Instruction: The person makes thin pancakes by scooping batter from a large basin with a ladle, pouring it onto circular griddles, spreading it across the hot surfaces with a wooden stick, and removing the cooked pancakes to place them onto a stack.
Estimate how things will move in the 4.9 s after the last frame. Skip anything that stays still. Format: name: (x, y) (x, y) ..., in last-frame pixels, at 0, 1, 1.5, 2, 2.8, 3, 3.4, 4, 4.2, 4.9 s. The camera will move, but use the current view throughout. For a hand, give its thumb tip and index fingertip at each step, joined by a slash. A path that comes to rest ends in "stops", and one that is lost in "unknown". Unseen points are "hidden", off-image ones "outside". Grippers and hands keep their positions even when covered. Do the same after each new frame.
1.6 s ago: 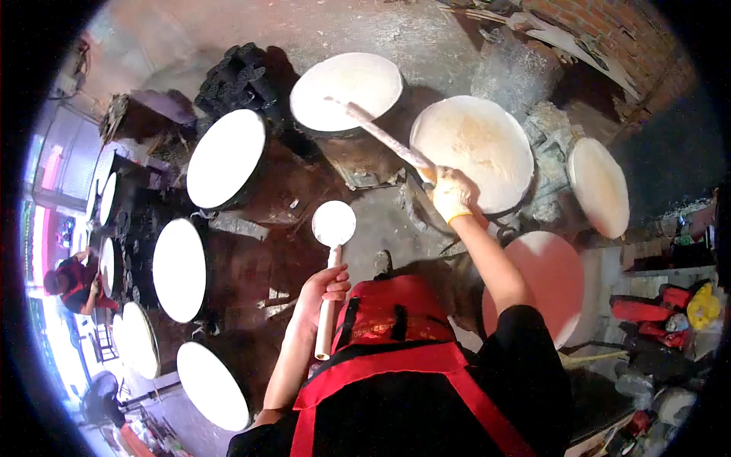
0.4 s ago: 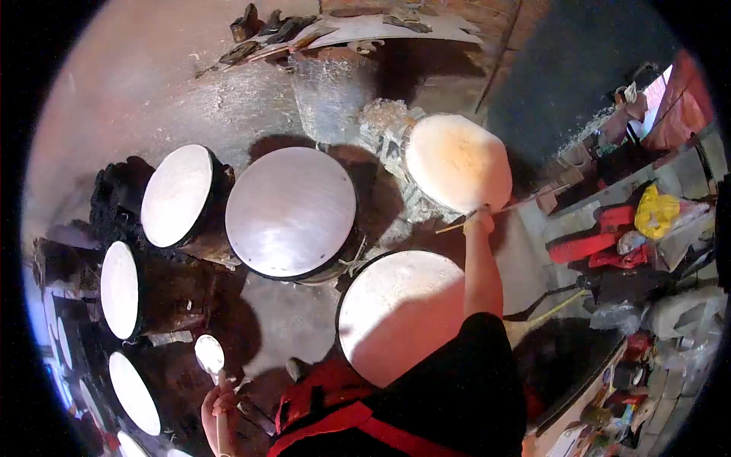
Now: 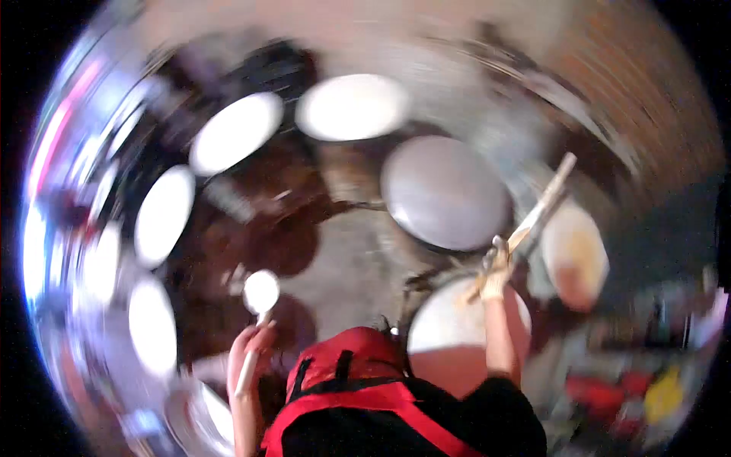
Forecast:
ladle with pale handle: (258, 318) (209, 421) (228, 412) outside (145, 440) (131, 386) (303, 173) (464, 206) (467, 189) (405, 119)
long flat wooden stick: (525, 228) (187, 409) (201, 406) (189, 431) (189, 329) (272, 285) (435, 217) (465, 264) (454, 249) (423, 218)
left hand: (263, 329)/(269, 330) (219, 430)/(214, 430) (232, 413)/(234, 411) outside (151, 441)/(153, 445) (137, 395)/(140, 395) (301, 173)/(300, 180) (460, 213)/(460, 203) (465, 193)/(464, 190) (398, 128)/(396, 135)
right hand: (506, 251)/(496, 244) (185, 411)/(192, 409) (201, 400)/(197, 397) (201, 391)/(185, 405) (257, 349)/(232, 337) (330, 346)/(321, 324) (424, 315)/(424, 302) (444, 294)/(464, 287) (410, 283)/(434, 274) (416, 215)/(427, 217)

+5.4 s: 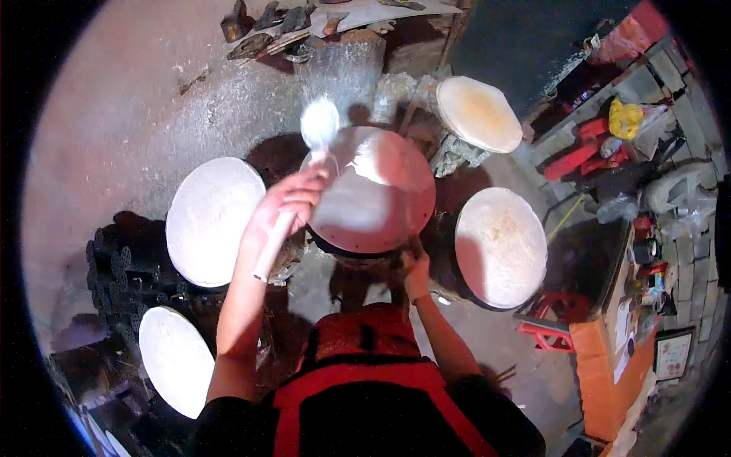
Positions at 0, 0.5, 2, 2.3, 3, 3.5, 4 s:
ladle with pale handle: (308, 171) (327, 210) (345, 349) (303, 337) (253, 395) (267, 372) (297, 358)
long flat wooden stick: (409, 223) (426, 198) (411, 190) (403, 245) (305, 221) (367, 264) (400, 254)
left hand: (308, 174)/(318, 176) (336, 227)/(343, 229) (356, 351)/(361, 354) (316, 348)/(319, 348) (271, 404)/(271, 399) (282, 387)/(284, 378) (311, 374)/(313, 366)
right hand: (405, 249)/(408, 235) (426, 230)/(424, 219) (440, 224)/(432, 214) (451, 286)/(441, 273) (298, 241)/(293, 236) (357, 266)/(355, 262) (405, 272)/(401, 275)

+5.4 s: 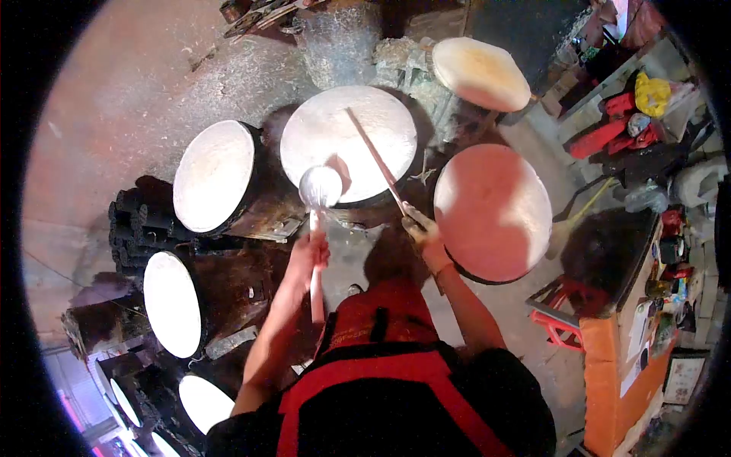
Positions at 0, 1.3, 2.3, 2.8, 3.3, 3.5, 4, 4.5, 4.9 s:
ladle with pale handle: (316, 223) (303, 294) (454, 298) (431, 250) (370, 142) (361, 131) (429, 199) (571, 221) (543, 206)
long flat wooden stick: (386, 177) (424, 226) (497, 117) (537, 61) (452, 65) (437, 83) (490, 106) (586, 228) (552, 235)
thin round pancake: (492, 211) (492, 211) (480, 211) (511, 164) (495, 60) (480, 70) stops
left hand: (322, 233)/(323, 238) (300, 307)/(312, 310) (452, 310)/(461, 303) (433, 255)/(439, 253) (374, 152)/(379, 154) (364, 143)/(368, 147) (435, 209)/(435, 205) (561, 242)/(561, 234) (547, 212)/(543, 213)
right hand: (407, 219)/(408, 205) (434, 278)/(439, 261) (528, 158)/(528, 155) (566, 96)/(562, 97) (506, 66)/(501, 57) (479, 94)/(478, 84) (521, 161)/(518, 149) (595, 275)/(594, 258) (554, 283)/(559, 266)

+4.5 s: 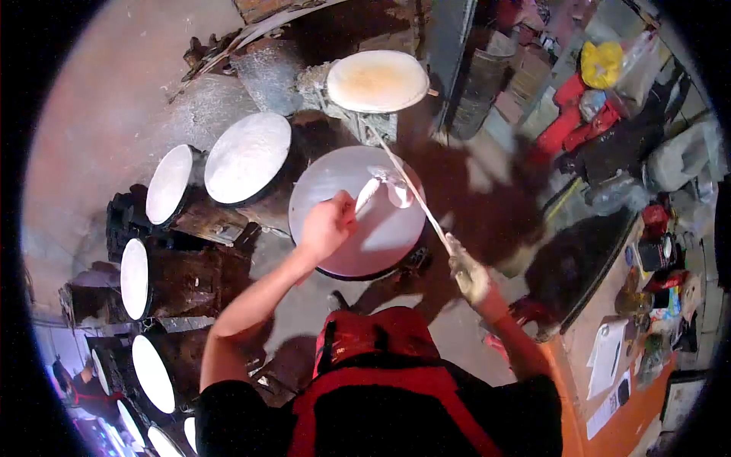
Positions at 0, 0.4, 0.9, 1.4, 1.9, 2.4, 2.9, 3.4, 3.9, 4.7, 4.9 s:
ladle with pale handle: (365, 194) (363, 188) (288, 225) (255, 310) (251, 313) (288, 330) (297, 354) (295, 357) (249, 344) (234, 378) (236, 374)
long flat wooden stick: (425, 208) (412, 227) (405, 242) (392, 251) (353, 231) (357, 223) (360, 221) (379, 244) (372, 305) (321, 276) (342, 279)
left hand: (351, 218)/(347, 209) (367, 194)/(367, 197) (290, 228)/(300, 230) (262, 319)/(266, 331) (259, 317)/(266, 317) (287, 331)/(305, 338) (305, 353)/(316, 352) (302, 356)/(312, 354) (254, 348)/(264, 350) (237, 382)/(248, 383) (240, 379)/(253, 381)
right hand: (451, 270)/(449, 247) (421, 284)/(426, 264) (392, 276)/(400, 262) (379, 270)/(387, 256) (370, 260)/(370, 245) (389, 253)/(379, 240) (404, 240)/(390, 231) (422, 267)/(412, 255) (393, 349)/(391, 339) (311, 304)/(322, 293) (330, 299)/(336, 291)

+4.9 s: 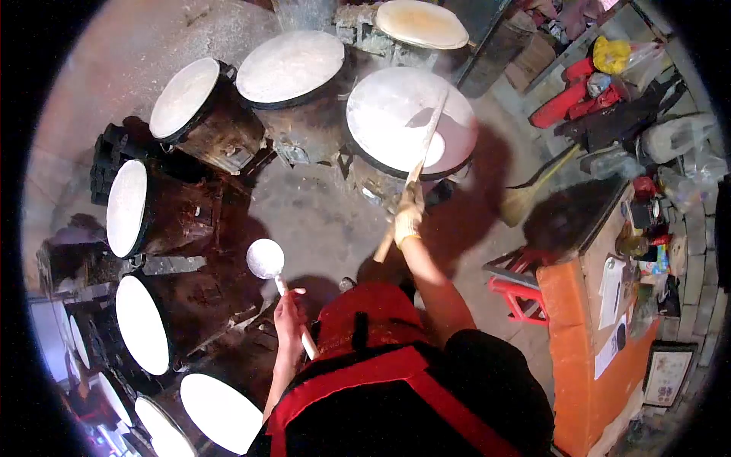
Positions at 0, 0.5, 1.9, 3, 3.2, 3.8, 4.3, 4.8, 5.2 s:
ladle with pale handle: (281, 286) (326, 264) (382, 212) (413, 157) (400, 147) (273, 228) (188, 200) (134, 176) (122, 153)
long flat wooden stick: (417, 169) (449, 176) (448, 148) (430, 164) (436, 164) (431, 183) (230, 116) (145, 138) (138, 111)
left hand: (287, 292)/(303, 293) (334, 269)/(348, 272) (394, 236)/(395, 238) (422, 159)/(422, 160) (403, 150)/(404, 152) (279, 234)/(279, 238) (192, 201)/(194, 203) (138, 176)/(141, 175) (125, 152)/(128, 151)
right hand: (404, 188)/(405, 184) (454, 206)/(447, 207) (454, 171)/(456, 158) (440, 216)/(437, 207) (450, 196)/(447, 188) (427, 226)/(433, 214) (251, 136)/(251, 132) (162, 131)/(159, 119) (163, 96)/(169, 93)

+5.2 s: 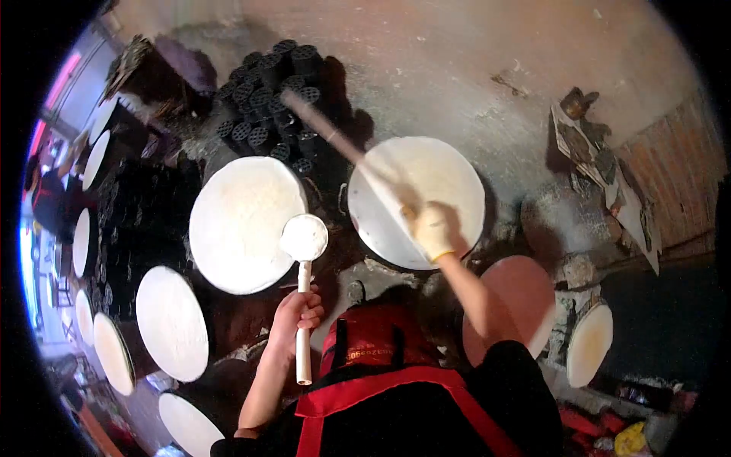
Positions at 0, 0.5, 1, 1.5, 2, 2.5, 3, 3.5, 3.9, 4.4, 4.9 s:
ladle with pale handle: (304, 279) (402, 231) (433, 267) (482, 295) (500, 231) (462, 179) (401, 184) (312, 230) (293, 243) (305, 276) (318, 292)
long flat wooden stick: (365, 166) (676, 326) (580, 392) (600, 370) (525, 257) (467, 240) (447, 243) (458, 248) (416, 218) (425, 224) (435, 221)
thin round pancake: (420, 197) (638, 258) (590, 344) stops
left hand: (310, 296)/(315, 288) (382, 244)/(386, 246) (428, 285)/(419, 269) (483, 310)/(473, 299) (479, 252)/(479, 243) (451, 196)/(448, 190) (401, 186)/(405, 199) (323, 259)/(317, 267) (310, 269)/(307, 271) (324, 297)/(325, 296) (339, 310)/(339, 307)
right hand: (413, 214)/(421, 217) (658, 326)/(656, 321) (579, 377)/(576, 377) (585, 367)/(582, 365) (525, 311)/(530, 291) (444, 282)/(459, 268) (423, 269)/(438, 259) (433, 267)/(443, 257) (414, 246)/(419, 232) (445, 268)/(442, 252) (468, 259)/(462, 242)

